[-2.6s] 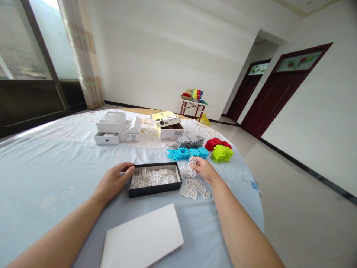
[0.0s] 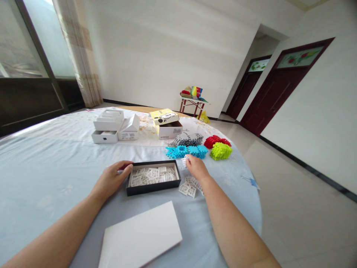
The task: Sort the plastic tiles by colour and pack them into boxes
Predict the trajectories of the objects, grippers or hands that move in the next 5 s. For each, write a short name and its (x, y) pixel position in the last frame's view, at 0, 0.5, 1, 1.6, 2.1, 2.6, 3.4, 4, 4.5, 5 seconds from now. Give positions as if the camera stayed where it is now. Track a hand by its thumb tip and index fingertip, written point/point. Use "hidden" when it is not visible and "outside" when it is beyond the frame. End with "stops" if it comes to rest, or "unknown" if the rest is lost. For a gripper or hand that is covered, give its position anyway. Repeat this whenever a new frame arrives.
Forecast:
white plastic tile: hidden hidden hidden (194, 167) (192, 167) (181, 161) hidden hidden hidden hidden
white plastic tile: hidden hidden hidden hidden hidden hidden hidden hidden (203, 181) (199, 173)
right hand: (187, 160)/(185, 157) (189, 153)/(186, 148) (165, 165)/(161, 156) (193, 168)/(193, 163) (191, 169)/(189, 163) (180, 158)/(178, 154) (185, 191)/(187, 170) (185, 176)/(187, 161) (193, 157)/(194, 160) (196, 180)/(196, 169)

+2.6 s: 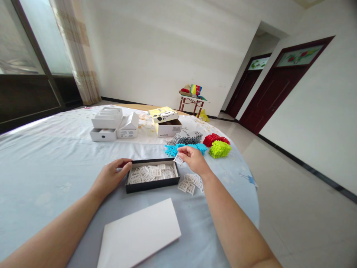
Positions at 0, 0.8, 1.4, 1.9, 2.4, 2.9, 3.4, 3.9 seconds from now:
black rectangular box: (152, 176) (152, 176) (154, 175) (153, 175) (151, 175) (145, 174) stops
white plastic tile: hidden hidden hidden (202, 178) (198, 171) (195, 169) (194, 167) (191, 164)
left hand: (132, 165)/(132, 164) (132, 165)/(133, 164) (131, 165)/(132, 164) (131, 165)/(132, 164) (129, 165)/(129, 163) (125, 162)/(125, 161) stops
right hand: (179, 155)/(177, 152) (184, 188)/(186, 168) (184, 174)/(186, 159) (192, 155)/(193, 158) (195, 178)/(195, 167) (191, 171)/(193, 165) (190, 171)/(193, 165) (188, 170)/(188, 168)

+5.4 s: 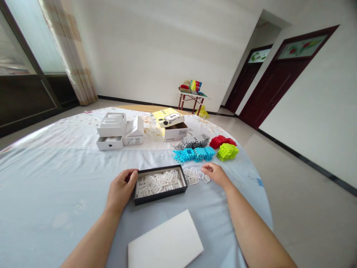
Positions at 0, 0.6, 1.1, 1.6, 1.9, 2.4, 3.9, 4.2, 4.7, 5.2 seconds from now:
white plastic tile: (206, 179) (207, 178) (200, 173) (200, 174) (202, 169) (176, 169) hidden hidden hidden hidden
white plastic tile: hidden hidden hidden hidden hidden hidden (192, 177) (192, 180) (181, 170) hidden
right hand: (201, 170)/(201, 168) (208, 183)/(208, 176) (198, 178)/(199, 171) (199, 178)/(203, 174) (201, 171)/(203, 170) (179, 173)/(178, 166) (195, 183)/(190, 178) (195, 187)/(192, 180) (183, 172)/(182, 168) (196, 166)/(194, 163)

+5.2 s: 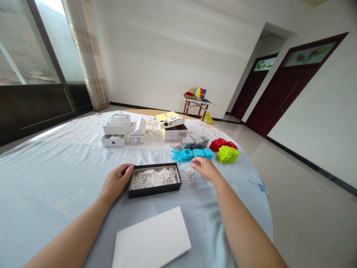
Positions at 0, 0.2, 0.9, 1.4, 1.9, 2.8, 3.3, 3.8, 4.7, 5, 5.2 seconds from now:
white plastic tile: (190, 171) (189, 171) (185, 160) hidden hidden hidden hidden hidden hidden hidden hidden
white plastic tile: (191, 179) (191, 179) (191, 179) (191, 179) (189, 178) (184, 167) hidden hidden hidden hidden hidden
right hand: (192, 166)/(190, 162) (190, 171)/(192, 168) (185, 162)/(186, 161) (188, 175)/(188, 171) (189, 183)/(188, 175) (181, 171)/(183, 169) (156, 172)/(157, 166) (149, 184)/(147, 176) (150, 184)/(144, 182) (166, 175)/(161, 174) (168, 177)/(163, 177)

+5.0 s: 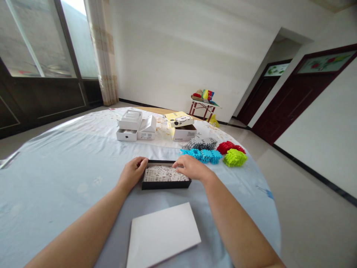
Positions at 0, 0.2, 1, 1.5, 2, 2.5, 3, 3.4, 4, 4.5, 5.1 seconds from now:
white box lid: (163, 234) (163, 234) (163, 234) (161, 238) (167, 164) (165, 171) stops
left hand: (148, 160)/(149, 163) (151, 163)/(151, 161) (154, 164)/(153, 162) (149, 161)/(150, 162) (145, 157)/(148, 161) (147, 159)/(150, 162) (149, 162)/(151, 162) stops
right hand: (178, 171)/(173, 170) (179, 173)/(175, 173) (170, 214)/(166, 196) (171, 265)/(155, 216) (173, 181)/(171, 157) (169, 185)/(163, 163) (179, 165)/(179, 155) (181, 170)/(181, 159) (181, 171)/(182, 159) (182, 171)/(183, 159) (181, 178)/(180, 160)

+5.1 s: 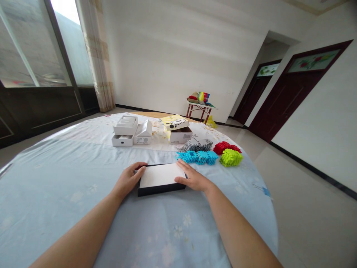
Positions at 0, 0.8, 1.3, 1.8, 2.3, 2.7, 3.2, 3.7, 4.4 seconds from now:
black rectangular box: (162, 181) (162, 180) (164, 179) (166, 181) (173, 173) (209, 124) (206, 132) (207, 133) (207, 136)
white box lid: (162, 175) (162, 175) (165, 176) (167, 178) (175, 168) (213, 120) (207, 128) (208, 130) (208, 133)
right hand: (176, 181)/(176, 163) (180, 195)/(177, 160) (186, 200)/(182, 164) (186, 204)/(180, 167) (194, 188)/(188, 155) (213, 130)/(223, 119) (205, 133)/(214, 128) (205, 135)/(215, 130) (205, 130)/(208, 128)

